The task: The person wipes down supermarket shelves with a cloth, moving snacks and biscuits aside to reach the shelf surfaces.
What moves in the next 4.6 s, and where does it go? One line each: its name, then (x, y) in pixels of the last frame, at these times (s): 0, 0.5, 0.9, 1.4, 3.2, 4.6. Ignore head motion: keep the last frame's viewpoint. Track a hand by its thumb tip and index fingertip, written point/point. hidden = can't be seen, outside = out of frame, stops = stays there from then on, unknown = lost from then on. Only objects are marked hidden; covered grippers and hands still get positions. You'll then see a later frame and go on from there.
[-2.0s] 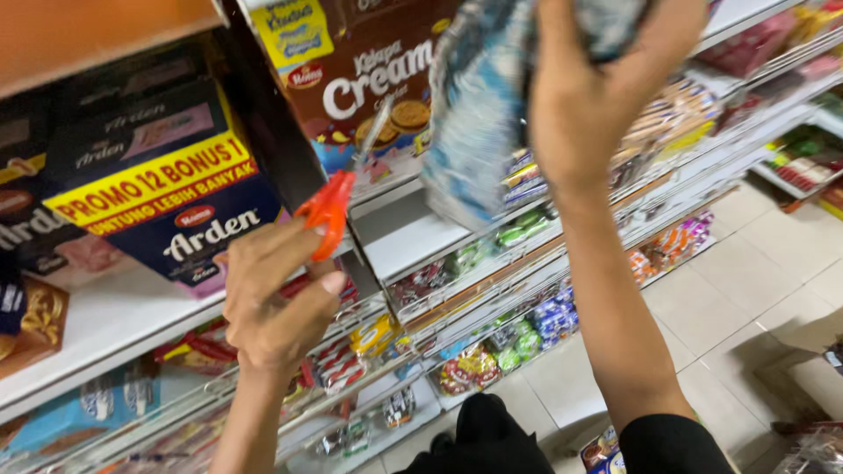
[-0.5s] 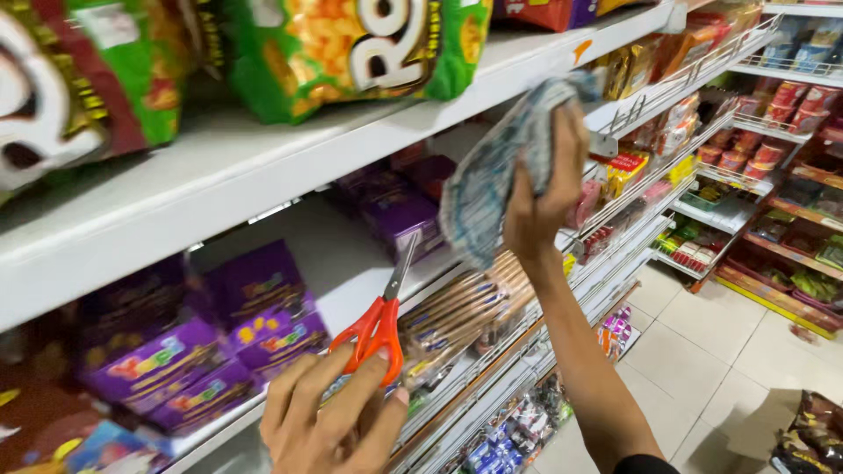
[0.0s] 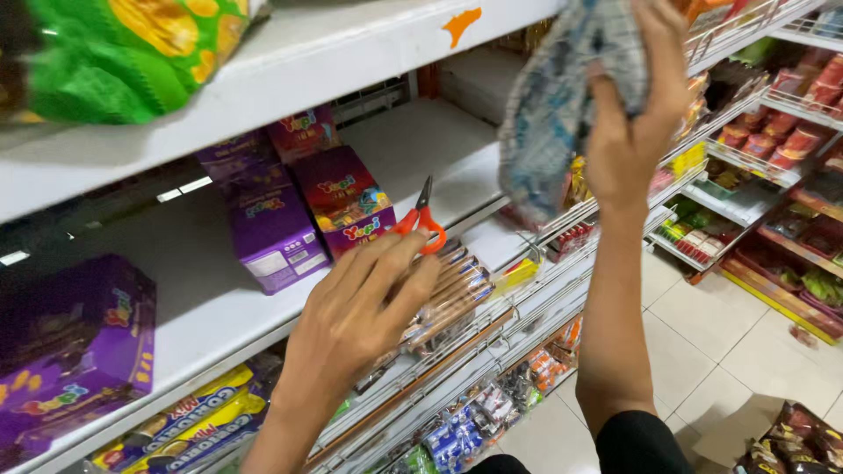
orange-handled scissors: (421, 219) (442, 171) (432, 177) (422, 183) (422, 183) hidden
blue and white checked cloth: (564, 103) (596, 178) (496, 96) (484, 98) hidden (297, 461)
left hand: (409, 290)/(425, 258) (437, 214)/(458, 172) (454, 233)/(450, 190) (373, 199)/(355, 178) outside (328, 454)/outside
right hand: (595, 69)/outside (613, 154)/(633, 100) (500, 83)/(515, 22) (468, 106)/(480, 48) unknown

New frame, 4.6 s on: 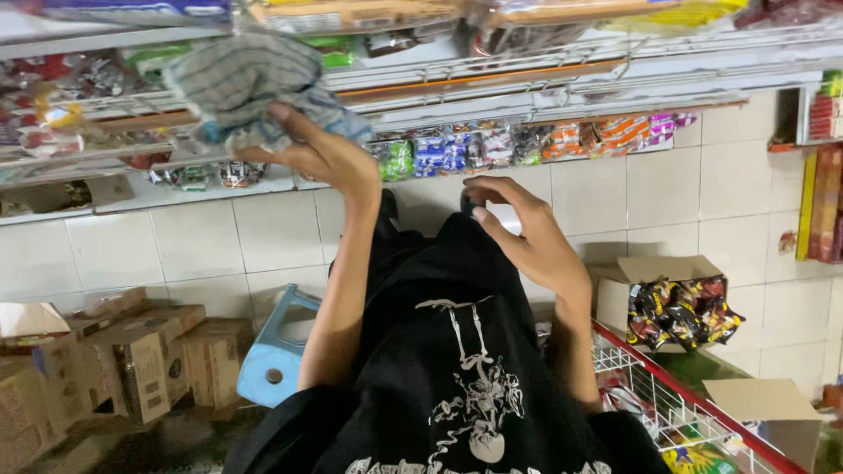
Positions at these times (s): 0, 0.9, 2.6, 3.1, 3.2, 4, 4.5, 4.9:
blue and white checked cloth: (257, 90) (746, 69) (477, 81) (779, 21) (715, 20) (585, 167) (538, 121) (535, 87)
left hand: (299, 104)/(243, 118) (729, 108)/(706, 60) unknown
right hand: (474, 216)/(467, 185) (693, 151)/(759, 84) (507, 101)/(515, 53) (799, 49)/outside (718, 19)/outside (620, 159)/(609, 145) (652, 154)/(662, 97) (642, 163)/(640, 120)

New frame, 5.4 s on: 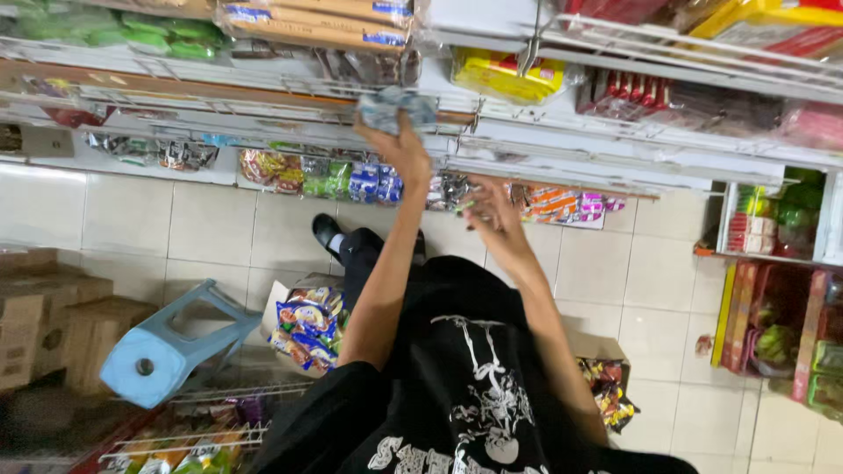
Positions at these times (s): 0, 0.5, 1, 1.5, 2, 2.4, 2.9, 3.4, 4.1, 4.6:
blue and white checked cloth: (396, 111) (368, 126) (375, 110) (379, 118) (404, 128) (370, 110) (194, 97) (110, 81) (374, 162) (177, 94)
left hand: (416, 111)/(375, 98) (376, 139)/(355, 155) (386, 128)/(368, 120) (387, 119)/(364, 114) (404, 129)/(369, 114) (390, 118)/(353, 92) (221, 101)/(175, 94) (117, 79)/(69, 55) (180, 143)/(170, 91) (116, 101)/(96, 47)
right hand: (465, 214)/(471, 180) (500, 198)/(500, 176) (489, 181)/(487, 164) (477, 165)/(474, 152) (500, 151)/(499, 142) (447, 145)/(447, 140) (292, 170)/(296, 153) (159, 191)/(176, 166) (364, 167)/(382, 162) (152, 113)/(175, 91)

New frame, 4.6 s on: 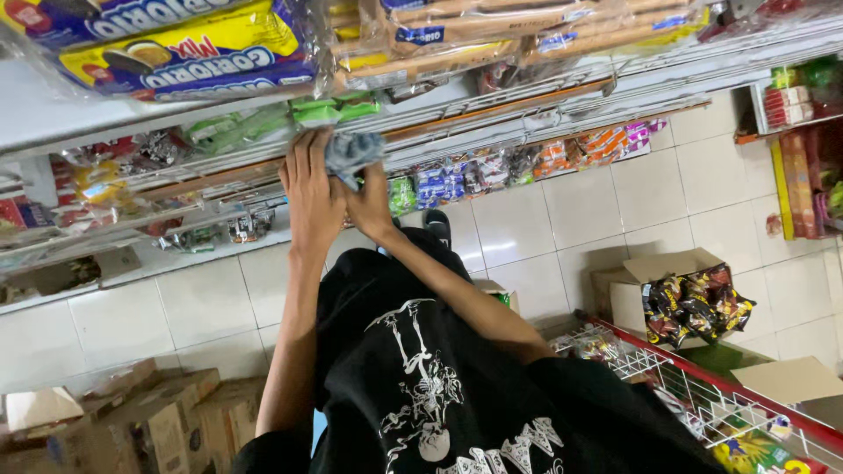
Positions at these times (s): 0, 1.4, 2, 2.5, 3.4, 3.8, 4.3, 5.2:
blue and white checked cloth: (353, 154) (386, 116) (252, 150) (240, 144) (146, 172) (161, 196) (153, 190) (256, 168)
left hand: (337, 177)/(325, 132) (338, 172)/(320, 144) (245, 209)/(215, 174) (141, 223)/(76, 195) (113, 225)/(79, 194) (141, 206)/(94, 182) (149, 212)/(83, 184) (135, 216)/(89, 200)
right hand: (337, 180)/(349, 152) (353, 160)/(388, 114) (272, 187)/(279, 153) (261, 187)/(240, 151) (163, 188)/(153, 174) (140, 198)/(145, 177) (192, 202)/(166, 177) (259, 166)/(256, 162)

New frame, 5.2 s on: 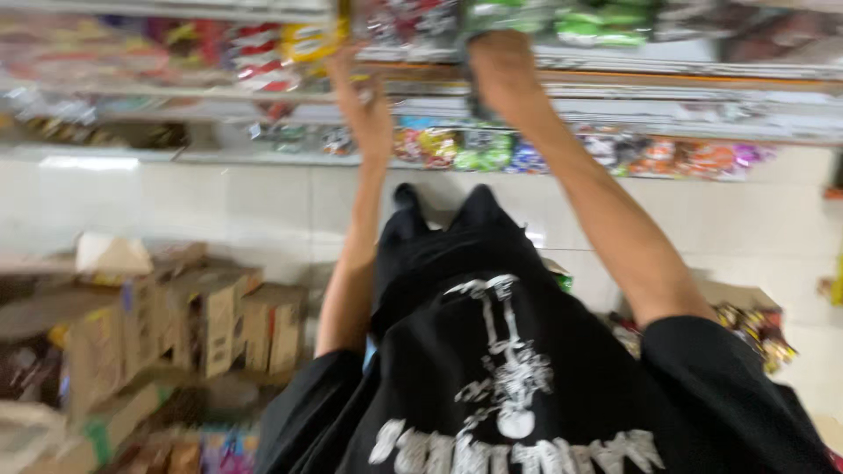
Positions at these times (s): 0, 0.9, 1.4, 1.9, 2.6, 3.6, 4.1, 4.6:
blue and white checked cloth: (482, 66) (342, 68) (395, 106) (420, 93) (585, 121) (760, 103) (709, 109) (666, 115)
left hand: (377, 77)/(357, 44) (408, 152)/(357, 115) (385, 130)/(380, 116) (415, 79)/(417, 63) (586, 123)/(566, 87) (669, 145)/(700, 109) (677, 144)/(708, 97) (663, 140)/(683, 93)
right hand: (487, 64)/(487, 59) (411, 40)/(395, 35) (420, 123)/(411, 125) (523, 136)/(516, 134) (637, 124)/(627, 124) (800, 79)/(800, 96) (723, 105)/(712, 99) (688, 103)/(672, 99)

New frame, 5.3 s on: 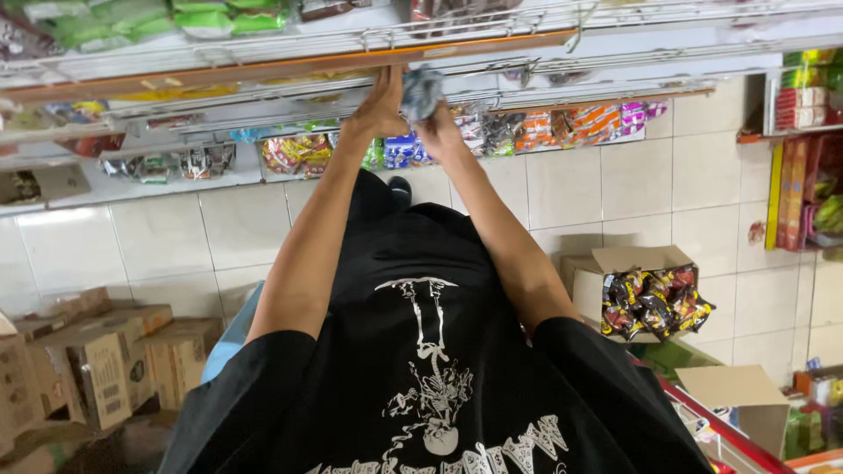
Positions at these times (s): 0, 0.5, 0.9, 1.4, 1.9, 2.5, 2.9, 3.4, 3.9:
blue and white checked cloth: (420, 93) (468, 85) (488, 73) (433, 77) (364, 85) (334, 86) (311, 92) (200, 108) (117, 120)
left hand: (403, 128)/(406, 64) (405, 130)/(413, 83) (406, 128)/(414, 73) (400, 116)/(413, 63) (373, 125)/(342, 73) (337, 94)/(303, 73) (307, 95)/(283, 93) (197, 93)/(190, 120) (107, 103)/(109, 125)
right hand: (432, 83)/(420, 76) (476, 78)/(475, 67) (498, 78)/(507, 62) (424, 79)/(429, 70) (365, 88)/(363, 89) (337, 90)/(350, 78) (319, 109)/(322, 89) (206, 139)/(196, 118) (215, 149)/(209, 146)

